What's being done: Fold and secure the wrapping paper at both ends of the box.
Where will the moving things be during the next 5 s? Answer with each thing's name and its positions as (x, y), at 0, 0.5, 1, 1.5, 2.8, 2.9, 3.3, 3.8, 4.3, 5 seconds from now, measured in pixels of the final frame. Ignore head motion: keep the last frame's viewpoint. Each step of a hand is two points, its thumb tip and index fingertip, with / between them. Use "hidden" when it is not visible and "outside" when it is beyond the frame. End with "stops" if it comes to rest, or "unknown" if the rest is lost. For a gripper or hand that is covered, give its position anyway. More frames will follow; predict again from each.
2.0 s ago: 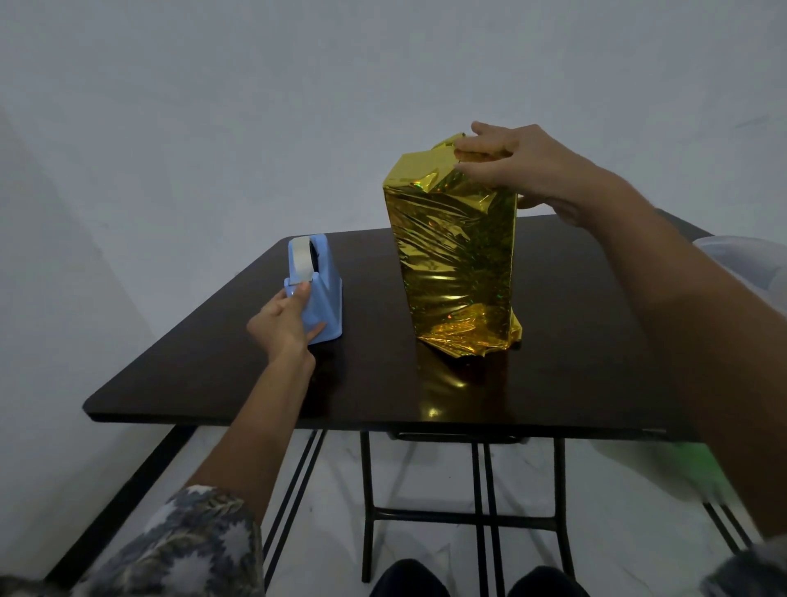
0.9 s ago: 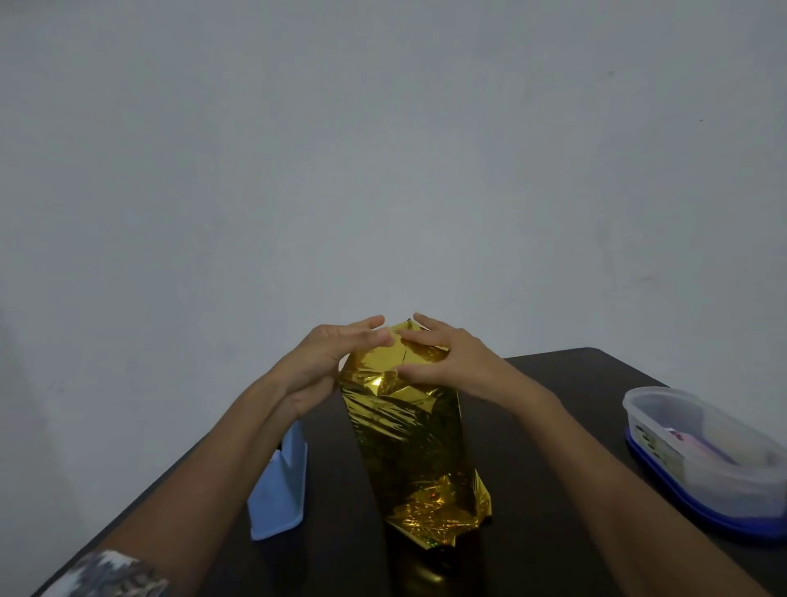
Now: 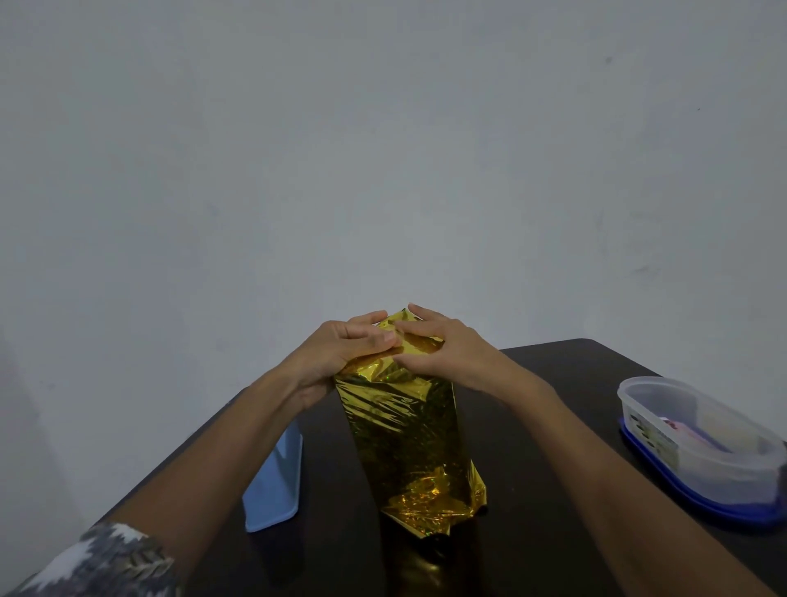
left hand: (402, 345)/(405, 343) (399, 346)/(399, 303) (412, 304)/(407, 337) (398, 339)/(386, 340) (391, 285)/(392, 268) (389, 306)/(395, 283) (390, 303)/(395, 290) (388, 307)/(385, 291) (388, 315)/(407, 298) (378, 296)/(386, 286)
right hand: (386, 355)/(388, 313) (387, 355)/(397, 290) (380, 347)/(408, 271) (402, 407)/(450, 314) (402, 406)/(452, 318) (396, 410)/(447, 319) (410, 323)/(423, 295) (414, 315)/(411, 309) (397, 324)/(399, 313) (392, 310)/(391, 326)

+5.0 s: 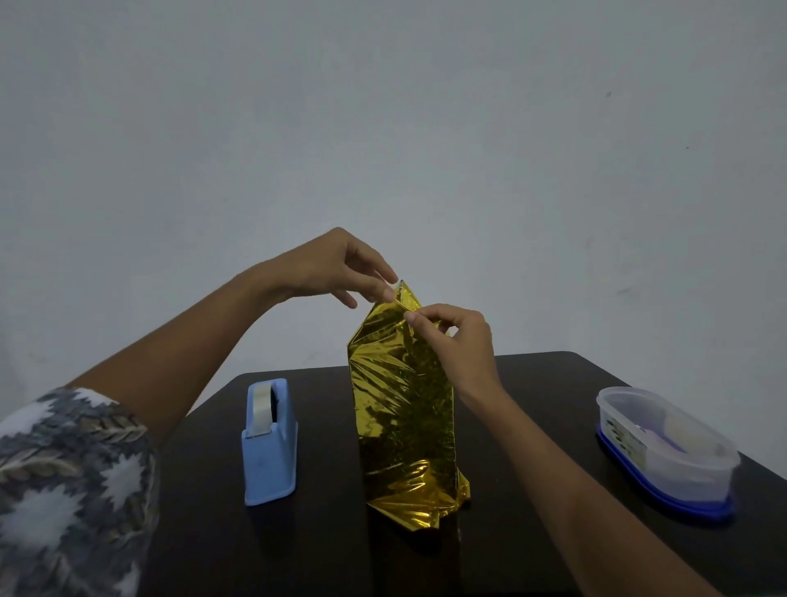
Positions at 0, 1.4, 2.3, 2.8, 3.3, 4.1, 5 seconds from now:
left hand: (392, 292)/(399, 284) (393, 301)/(402, 287) (395, 291)/(396, 277) (393, 295)/(408, 283) (394, 295)/(407, 280) (392, 293)/(408, 289) (392, 302)/(402, 301)
right hand: (404, 306)/(403, 319) (405, 357)/(454, 291) (415, 303)/(408, 310) (416, 308)/(412, 319) (411, 306)/(403, 311) (408, 308)/(410, 303) (399, 308)/(401, 308)

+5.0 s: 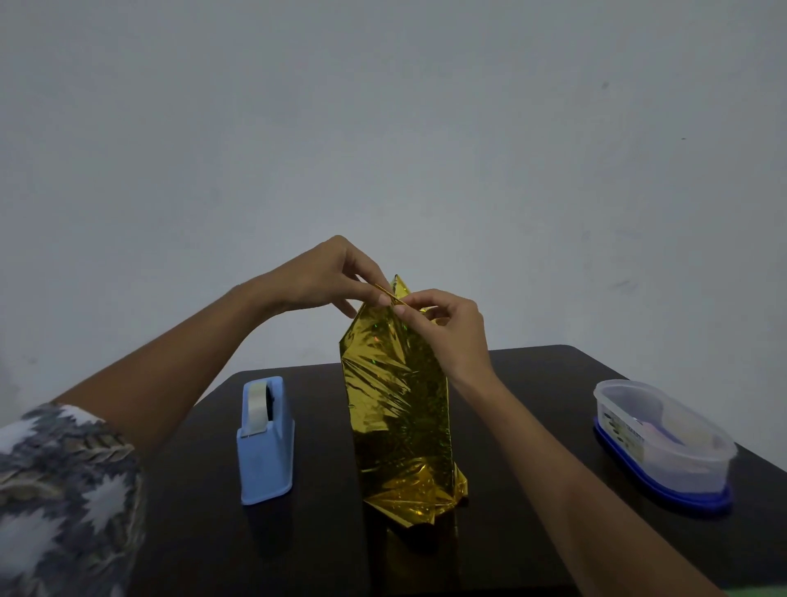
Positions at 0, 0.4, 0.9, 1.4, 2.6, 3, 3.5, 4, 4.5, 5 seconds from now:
left hand: (387, 296)/(397, 295) (382, 293)/(390, 294) (381, 295)/(388, 303) (387, 307)/(395, 314) (402, 326)/(379, 331) (401, 323)/(379, 333) (395, 325)/(385, 339) (281, 384)/(270, 401) (260, 418)/(256, 423) (263, 410)/(258, 418)
right hand: (395, 303)/(396, 302) (386, 317)/(423, 269) (394, 357)/(432, 284) (402, 363)/(431, 286) (415, 320)/(436, 297) (397, 319)/(429, 302) (380, 323)/(419, 303) (383, 322)/(421, 306) (380, 318)/(426, 300) (384, 322)/(421, 310)

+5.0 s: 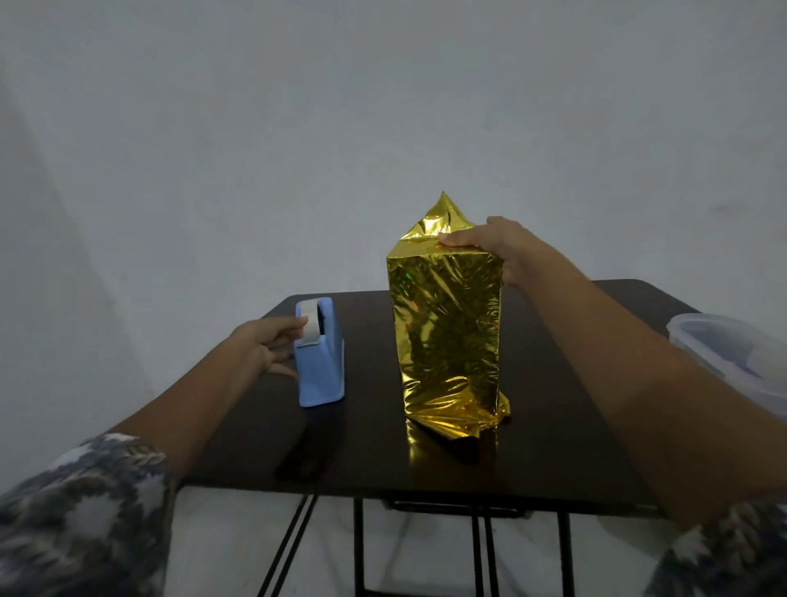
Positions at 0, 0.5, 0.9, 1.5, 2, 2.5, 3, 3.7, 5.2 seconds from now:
blue tape dispenser: (320, 352) (320, 352) (319, 358) (311, 353) (309, 350) (309, 350) (296, 331) (296, 331) (307, 346)
left hand: (313, 324)/(309, 331) (317, 310)/(309, 325) (309, 318)/(304, 325) (332, 334)/(316, 342) (337, 335)/(340, 357) (334, 349)/(332, 359) (415, 219)/(416, 224) (434, 234)/(417, 245) (354, 334)/(276, 327)
right hand: (434, 240)/(475, 230) (429, 238)/(461, 237) (428, 239)/(460, 236) (424, 233)/(461, 234) (431, 233)/(464, 233) (425, 233)/(472, 226) (436, 234)/(482, 222) (437, 236)/(484, 218) (484, 203)/(483, 227)

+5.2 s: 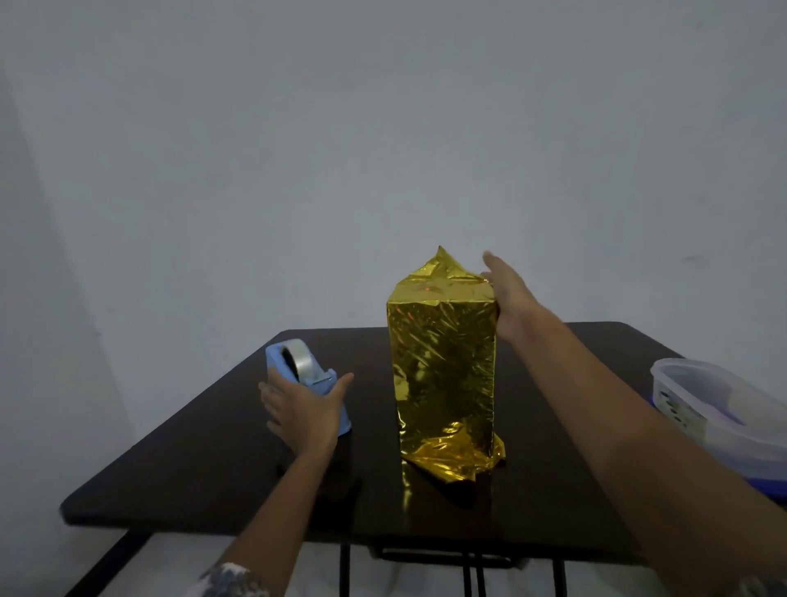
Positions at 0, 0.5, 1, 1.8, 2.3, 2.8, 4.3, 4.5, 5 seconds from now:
blue tape dispenser: (307, 386) (318, 388) (332, 396) (324, 393) (329, 394) (328, 395) (342, 395) stops
left hand: (352, 374)/(274, 367) (345, 391)/(314, 387) (346, 382)/(326, 392) (324, 369)/(316, 378) (312, 379)/(309, 382) (311, 386)/(310, 400) (463, 268)/(447, 283) (471, 270)/(449, 288) (468, 285)/(453, 296)
right hand: (476, 254)/(475, 274) (471, 278)/(462, 291) (478, 275)/(465, 291) (318, 397)/(326, 383) (321, 397)/(337, 377) (324, 402)/(334, 380) (439, 327)/(501, 262) stops

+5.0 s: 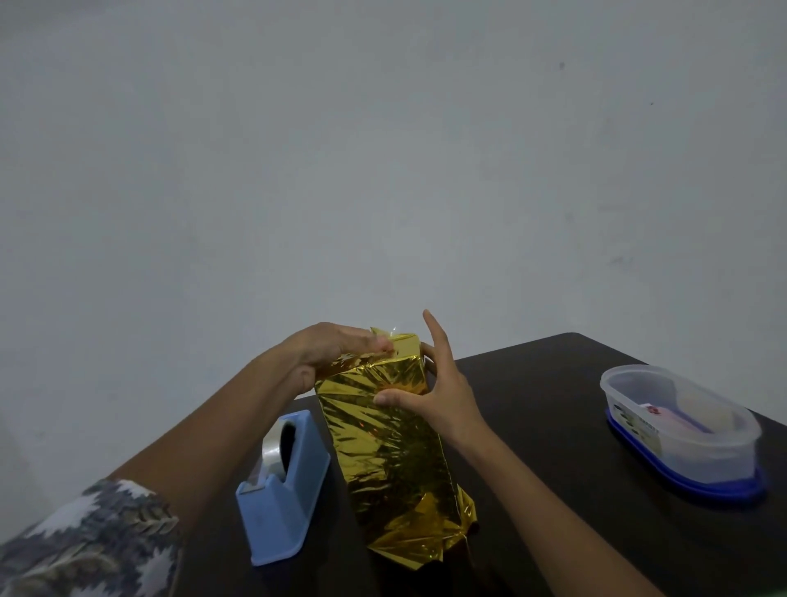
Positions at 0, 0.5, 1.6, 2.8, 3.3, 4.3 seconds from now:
box wrapped in gold foil paper: (386, 443) (389, 442) (389, 445) (406, 438) (406, 439) (409, 444)
left hand: (394, 343)/(387, 353) (390, 348)/(393, 344) (394, 314)/(376, 352) (375, 324)/(376, 319) (368, 322)/(368, 312) (397, 338)/(396, 330)
right hand: (368, 395)/(423, 307) (370, 394)/(425, 306) (374, 396)/(424, 307) (400, 404)/(420, 336) stops

